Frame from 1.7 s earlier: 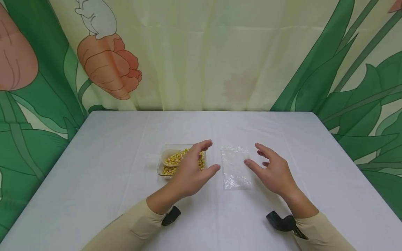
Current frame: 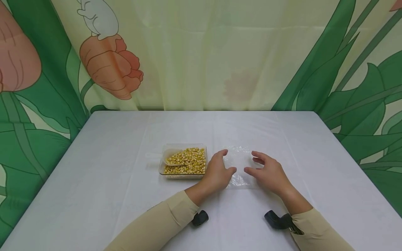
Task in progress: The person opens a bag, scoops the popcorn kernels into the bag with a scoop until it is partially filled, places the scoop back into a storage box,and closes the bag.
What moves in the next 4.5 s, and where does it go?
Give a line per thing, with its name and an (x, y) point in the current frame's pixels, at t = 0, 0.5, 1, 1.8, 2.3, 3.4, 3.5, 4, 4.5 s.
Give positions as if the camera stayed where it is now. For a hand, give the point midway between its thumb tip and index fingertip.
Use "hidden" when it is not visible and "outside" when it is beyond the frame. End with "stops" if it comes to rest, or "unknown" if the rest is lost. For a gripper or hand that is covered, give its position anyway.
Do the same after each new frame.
clear plastic zip bag: (239, 167) (239, 167) (240, 165) (242, 161) (244, 156) (242, 156) (242, 156) (242, 153) (246, 147)
left hand: (234, 159) (234, 161) (234, 158) (236, 155) (232, 152) (230, 149) (229, 149) (230, 148) (234, 151)
right hand: (251, 160) (251, 161) (253, 159) (254, 155) (259, 150) (259, 149) (259, 149) (263, 144) (267, 139)

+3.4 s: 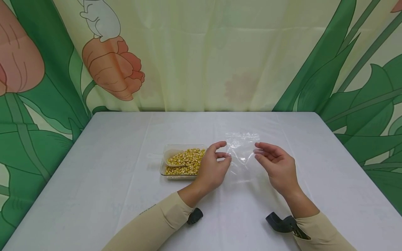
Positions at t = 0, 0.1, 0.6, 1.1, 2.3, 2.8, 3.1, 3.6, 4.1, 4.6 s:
clear plastic zip bag: (242, 156) (242, 156) (243, 153) (247, 148) (247, 152) (241, 153) (238, 153) (237, 155) (241, 158) (241, 158)
left hand: (231, 149) (230, 150) (231, 149) (234, 152) (240, 153) (243, 152) (241, 153) (242, 156) (246, 162) (245, 163)
right hand: (260, 150) (260, 149) (264, 144) (268, 139) (261, 144) (252, 155) (249, 159) (245, 157) stops

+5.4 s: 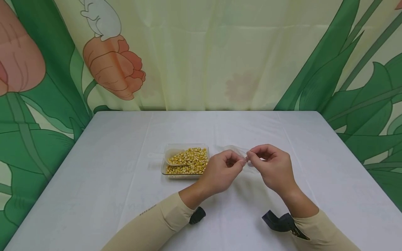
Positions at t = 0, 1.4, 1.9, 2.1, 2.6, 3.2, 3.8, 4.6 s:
left hand: (246, 164) (237, 165) (239, 160) (234, 162) (241, 161) (236, 160) (237, 160) (233, 158)
right hand: (252, 154) (261, 149) (253, 153) (256, 152) (259, 149) (260, 148) (251, 154) (246, 157)

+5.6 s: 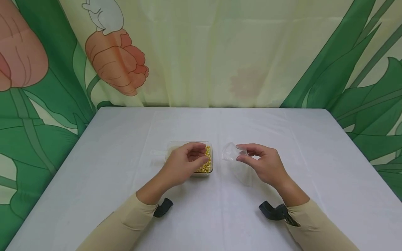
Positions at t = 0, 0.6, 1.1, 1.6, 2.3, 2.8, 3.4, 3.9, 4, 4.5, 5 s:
clear plastic zip bag: (236, 160) (232, 159) (229, 159) (229, 159) (228, 160) stops
translucent plastic scoop: (178, 155) (178, 155) (178, 155) (178, 155) (178, 155) (177, 155) (177, 154) (177, 153) (177, 153) (178, 154) (190, 151)
left hand: (208, 155) (189, 154) (176, 150) (163, 146) (159, 152) (158, 153) (158, 152) (157, 153) (158, 153) (159, 152) (170, 150)
right hand: (240, 153) (233, 153) (229, 152) (229, 151) (227, 152) stops

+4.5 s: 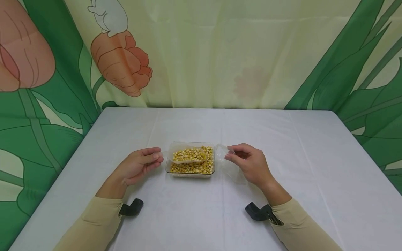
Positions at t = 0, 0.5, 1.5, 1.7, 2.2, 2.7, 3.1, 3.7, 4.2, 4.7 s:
translucent plastic scoop: (180, 155) (192, 152) (203, 155) (204, 155) (206, 154) (206, 152) (207, 152) (201, 150) (179, 146) (173, 150)
left hand: (161, 153) (171, 151) (186, 151) (186, 150) (191, 148) (192, 147) (192, 147) (185, 145) (161, 141) (154, 143)

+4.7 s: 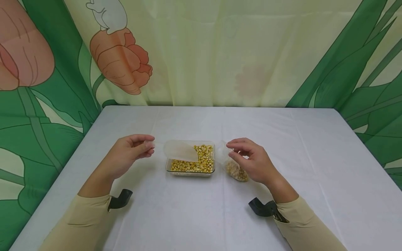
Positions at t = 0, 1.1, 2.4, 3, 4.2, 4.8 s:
translucent plastic scoop: (173, 149) (171, 150) (170, 149) (172, 149) (172, 156) (175, 161)
left hand: (154, 142) (151, 143) (150, 142) (155, 141) (160, 146) (162, 156)

